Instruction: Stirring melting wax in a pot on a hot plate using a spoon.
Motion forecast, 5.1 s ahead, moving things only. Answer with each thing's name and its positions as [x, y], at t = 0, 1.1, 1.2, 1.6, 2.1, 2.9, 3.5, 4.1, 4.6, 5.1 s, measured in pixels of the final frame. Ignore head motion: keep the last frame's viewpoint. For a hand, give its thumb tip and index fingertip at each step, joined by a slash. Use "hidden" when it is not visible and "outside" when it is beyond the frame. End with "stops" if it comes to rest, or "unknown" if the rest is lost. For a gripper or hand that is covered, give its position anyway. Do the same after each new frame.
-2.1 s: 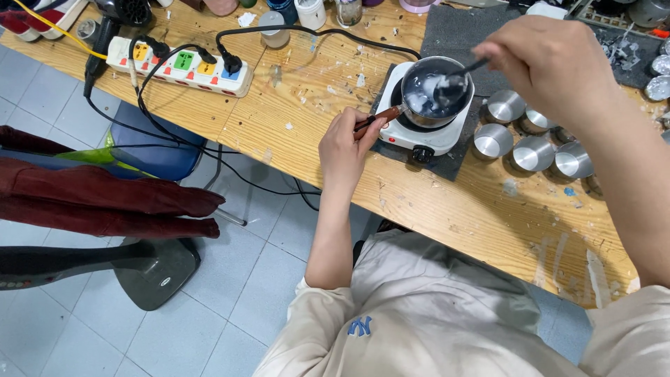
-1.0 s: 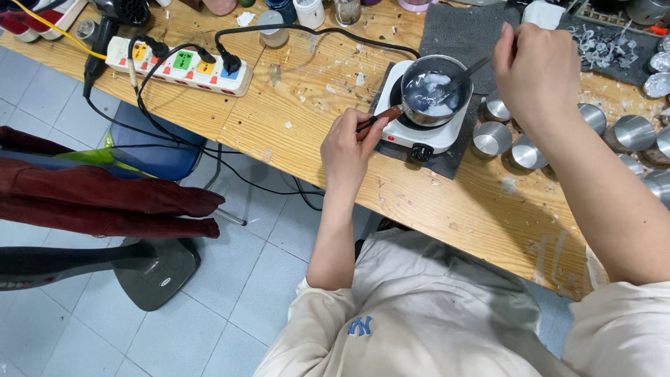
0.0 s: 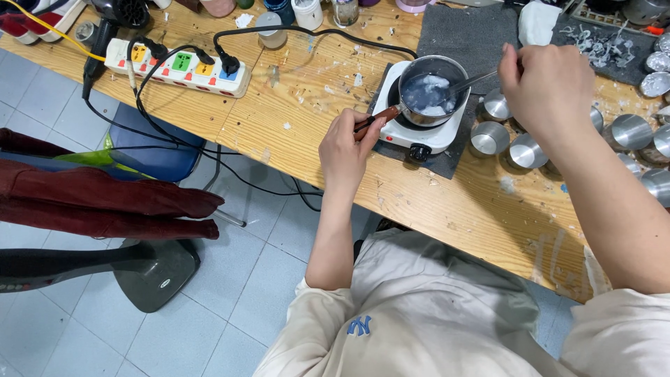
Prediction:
small steel saucepan with wooden handle: [433, 90] [434, 91] [434, 90] [434, 91] [434, 91] [434, 91] [433, 89] [427, 76] [430, 86] [434, 89]
metal spoon: [468, 83] [464, 93] [465, 88] [462, 84] [452, 99] [458, 86] [472, 66] [475, 51] [480, 58] [457, 89]
left hand: [383, 122]/[362, 124] [384, 120]/[362, 123] [383, 121]/[362, 123] [383, 121]/[361, 124] [383, 121]/[362, 123] [383, 122]/[362, 124] [376, 113]/[358, 117] [372, 101]/[355, 105] [374, 119]/[359, 117] [382, 115]/[362, 119]
right hand: [511, 52]/[518, 83] [496, 63]/[489, 86] [499, 56]/[486, 81] [492, 69]/[491, 83] [462, 100]/[478, 102] [465, 99]/[480, 96] [499, 75]/[510, 85] [507, 59]/[515, 72] [529, 73]/[524, 78] [483, 91]/[493, 98]

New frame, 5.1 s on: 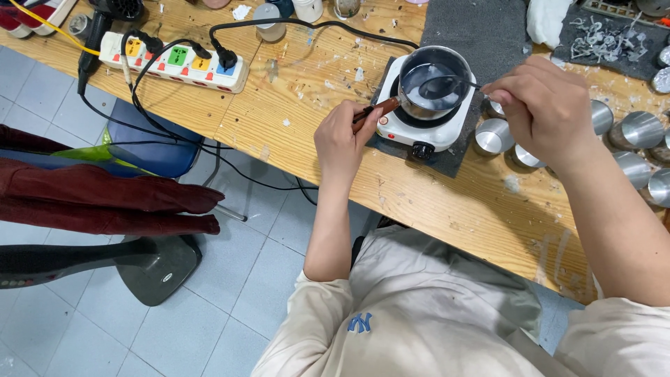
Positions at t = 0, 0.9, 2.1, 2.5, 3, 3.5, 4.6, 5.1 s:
metal spoon: [459, 84] [444, 74] [451, 90] [431, 77] [454, 76] [432, 90] [449, 82] [458, 85]
right hand: [486, 85]/[497, 93] [447, 96]/[462, 92] [467, 84]/[485, 84] [448, 74]/[460, 75] [467, 69]/[487, 72] [447, 87]/[461, 84] [467, 83]/[476, 81] [472, 85]/[488, 83]

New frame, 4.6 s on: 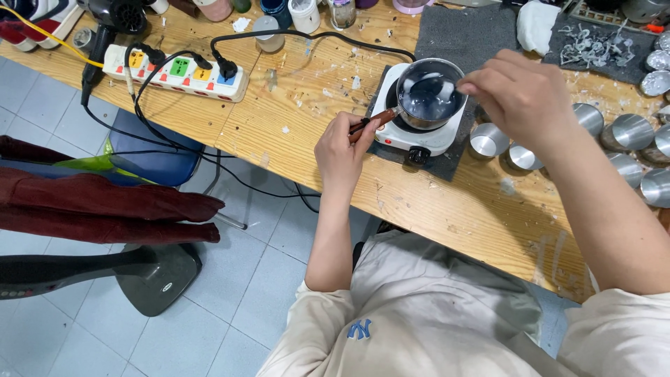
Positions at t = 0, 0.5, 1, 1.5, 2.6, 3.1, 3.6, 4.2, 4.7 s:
metal spoon: [445, 89] [454, 91] [443, 101] [435, 101] [427, 97] [443, 84] [447, 82] [444, 83] [440, 87]
right hand: [462, 90]/[471, 87] [468, 91]/[482, 89] [457, 112]/[468, 108] [449, 124]/[453, 111] [443, 122]/[444, 110] [458, 104]/[461, 98] stops

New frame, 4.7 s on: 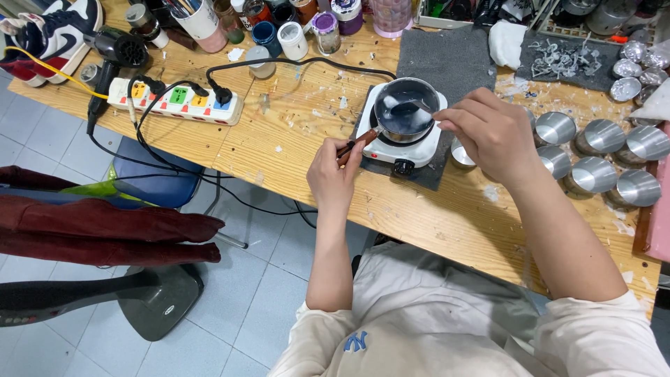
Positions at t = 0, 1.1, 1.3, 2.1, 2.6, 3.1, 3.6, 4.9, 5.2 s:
right hand: [438, 122]/[442, 118] [432, 129]/[436, 124] [437, 123]/[445, 122] [435, 116]/[439, 113] [447, 111]/[455, 110] [451, 114]/[455, 114] [444, 118]/[447, 117] [445, 121]/[451, 120] [436, 117]/[439, 116]

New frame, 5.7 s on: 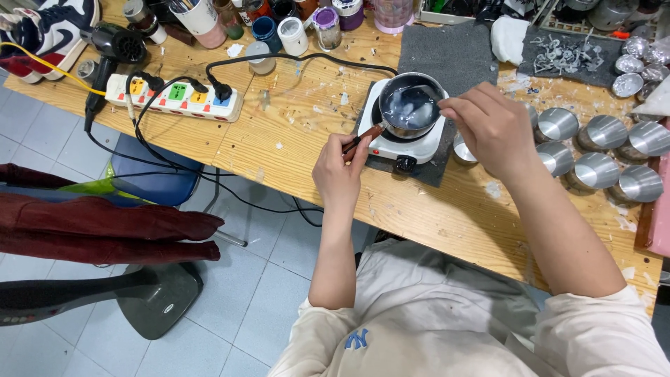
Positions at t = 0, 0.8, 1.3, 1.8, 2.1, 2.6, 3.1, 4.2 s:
metal spoon: [428, 96] [422, 104] [432, 95] [444, 109] [446, 101] [428, 107] [439, 94] [422, 116]
right hand: [441, 108]/[446, 108] [440, 109]/[439, 106] [445, 106]/[453, 105] [471, 84]/[460, 103] [481, 83]/[469, 101] [446, 109]/[450, 115] [453, 110]/[463, 111] [433, 114]/[440, 114]

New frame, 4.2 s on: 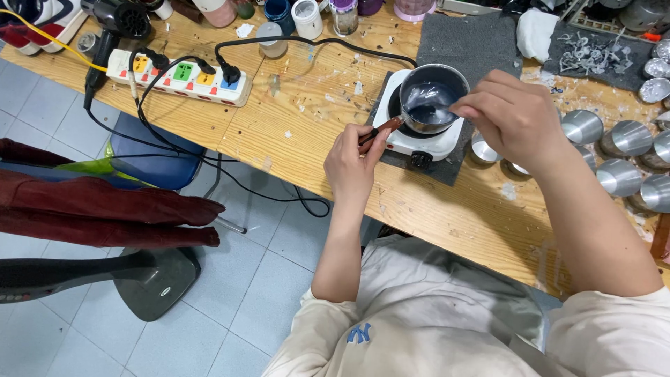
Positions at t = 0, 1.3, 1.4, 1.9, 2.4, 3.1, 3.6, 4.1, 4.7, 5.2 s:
metal spoon: [442, 110] [448, 110] [461, 106] [456, 111] [439, 109] [459, 107] [449, 98] [467, 101] [457, 99] [475, 89]
right hand: [454, 108]/[461, 108] [463, 113]/[469, 113] [474, 106]/[485, 108] [473, 106]/[475, 108] [457, 120]/[463, 116] [480, 100]/[487, 107] [472, 95]/[471, 100] [502, 90]/[503, 99] [498, 81]/[486, 99] [530, 63]/[508, 82]

